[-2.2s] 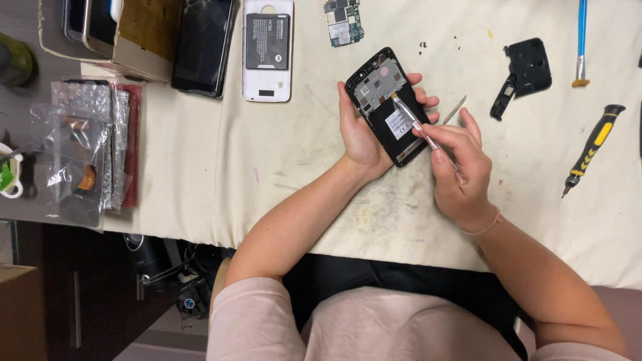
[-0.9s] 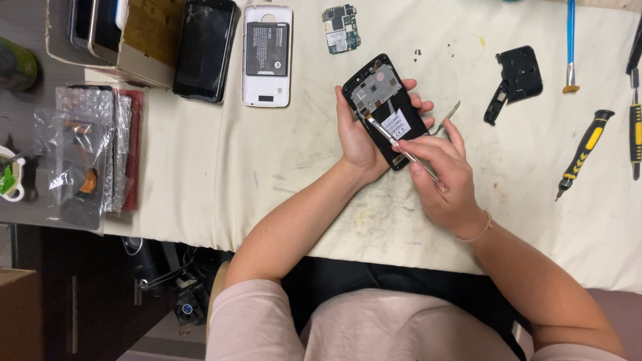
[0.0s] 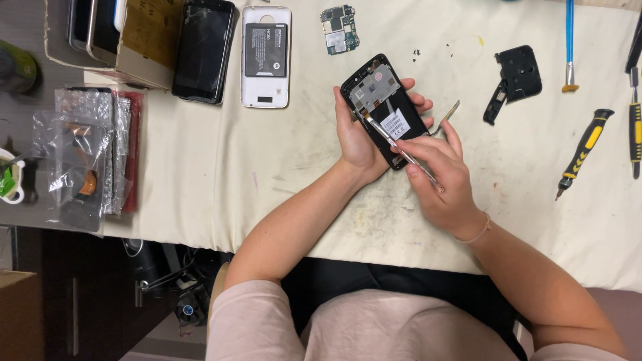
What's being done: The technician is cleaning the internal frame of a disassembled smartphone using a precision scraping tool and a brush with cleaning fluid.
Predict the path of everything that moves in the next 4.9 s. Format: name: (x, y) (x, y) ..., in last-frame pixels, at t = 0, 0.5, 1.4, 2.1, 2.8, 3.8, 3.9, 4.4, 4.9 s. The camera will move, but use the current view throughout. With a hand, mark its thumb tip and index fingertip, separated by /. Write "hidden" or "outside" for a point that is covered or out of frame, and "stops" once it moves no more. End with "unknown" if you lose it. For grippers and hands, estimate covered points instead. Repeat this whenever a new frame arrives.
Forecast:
small brush with clear pink handle: (403, 151) (409, 150) (420, 142) (430, 133) (424, 141) (405, 156) (404, 155) (405, 156) (417, 144)
right hand: (410, 162)/(399, 141) (417, 157)/(404, 138) (428, 147)/(415, 133) (439, 139)/(424, 131) (433, 145)/(418, 129) (411, 164)/(400, 146) (410, 166)/(399, 147) (411, 166)/(399, 147) (424, 152)/(412, 136)

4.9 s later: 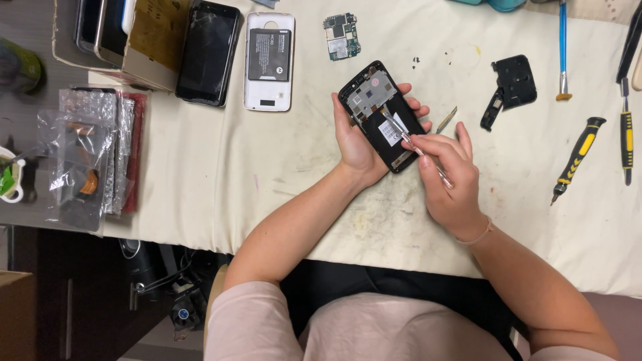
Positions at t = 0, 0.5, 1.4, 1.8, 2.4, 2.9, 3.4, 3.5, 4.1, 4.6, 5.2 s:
small brush with clear pink handle: (416, 147) (432, 138) (421, 146) (413, 155) (405, 160) (412, 156) (437, 145) (440, 140) (423, 146) (419, 149) (409, 161)
right hand: (423, 156)/(412, 139) (442, 143)/(427, 130) (430, 151)/(415, 143) (418, 161)/(404, 152) (413, 166)/(399, 156) (420, 160)/(407, 152) (450, 151)/(433, 139) (450, 143)/(434, 135) (432, 149)/(416, 137) (428, 153)/(415, 145) (418, 167)/(404, 157)

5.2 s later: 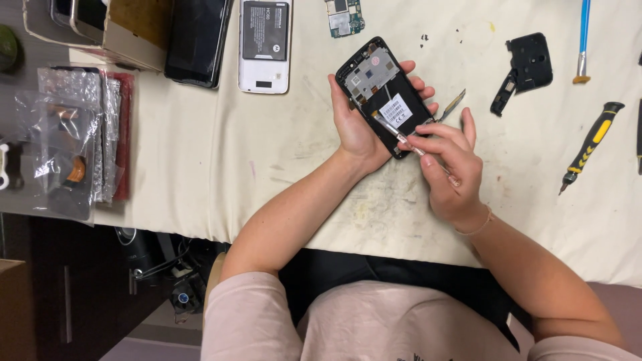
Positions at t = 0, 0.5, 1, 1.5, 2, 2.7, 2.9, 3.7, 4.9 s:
small brush with clear pink handle: (415, 148) (422, 147) (430, 139) (438, 133) (445, 126) (446, 127) (441, 131) (420, 149) (434, 135)
right hand: (425, 155)/(409, 144) (427, 149)/(415, 141) (441, 141)/(424, 132) (448, 135)/(432, 128) (454, 129)/(438, 115) (455, 128)/(440, 116) (452, 131)/(436, 121) (428, 152)/(411, 141) (433, 138)/(427, 126)

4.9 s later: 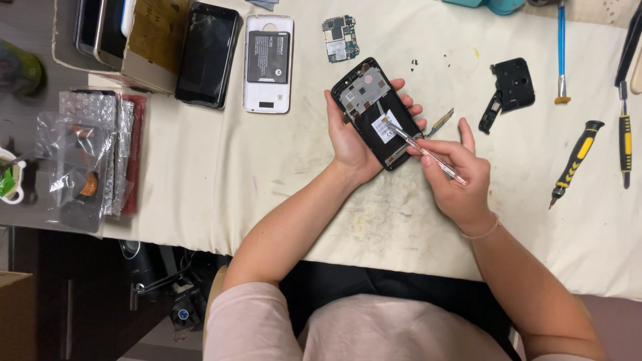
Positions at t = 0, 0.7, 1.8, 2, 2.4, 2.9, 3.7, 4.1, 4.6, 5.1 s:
black disassembled smartphone frame: (376, 113) (378, 114) (375, 114) (376, 114) (377, 114) (377, 114) (386, 108) (387, 101) (379, 99) (380, 99)
small brush with clear pink handle: (424, 152) (435, 144) (421, 155) (417, 161) (412, 165) (421, 159) (437, 143) (441, 143) (435, 141) (424, 149)
left hand: (323, 93)/(402, 79) (322, 93)/(404, 80) (324, 92)/(398, 85) (324, 92)/(399, 85) (323, 96)/(402, 80) (323, 96)/(401, 81) (336, 92)/(405, 74) (332, 87)/(409, 76) (335, 88)/(402, 73) (339, 88)/(404, 76)
right hand: (423, 155)/(417, 144) (434, 149)/(432, 137) (421, 159)/(418, 151) (419, 163)/(414, 152) (409, 168)/(403, 155) (421, 161)/(415, 150) (437, 147)/(433, 132) (440, 146)/(437, 132) (436, 147)/(435, 132) (424, 157)/(423, 144)

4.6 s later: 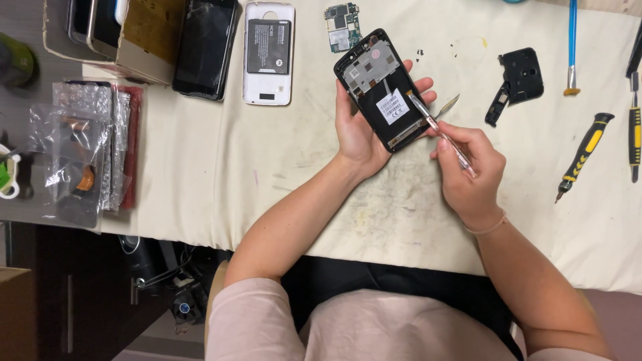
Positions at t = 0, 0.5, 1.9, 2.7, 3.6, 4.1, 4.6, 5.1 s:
small brush with clear pink handle: (441, 134) (430, 143) (442, 136) (438, 141) (422, 152) (420, 158) (435, 143) (442, 133)
right hand: (443, 140)/(442, 125) (430, 151)/(429, 138) (444, 141)/(441, 129) (439, 146)/(437, 134) (423, 159)/(420, 146) (420, 162)/(415, 150) (437, 147)/(434, 137) (444, 139)/(443, 127)

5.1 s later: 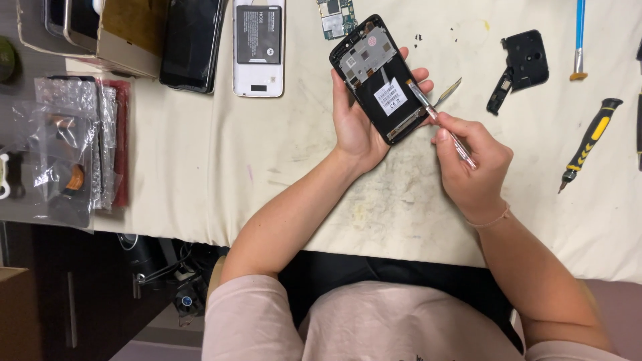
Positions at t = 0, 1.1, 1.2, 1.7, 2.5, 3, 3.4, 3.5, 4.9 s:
small brush with clear pink handle: (441, 123) (416, 150) (414, 151) (425, 146) (445, 131) (436, 138) (422, 148) (419, 150) (446, 132)
right hand: (444, 129)/(442, 116) (416, 158)/(412, 146) (415, 159)/(411, 146) (423, 153)/(420, 139) (445, 133)/(445, 125) (436, 142)/(435, 131) (423, 152)/(421, 143) (419, 156)/(417, 145) (448, 133)/(446, 127)

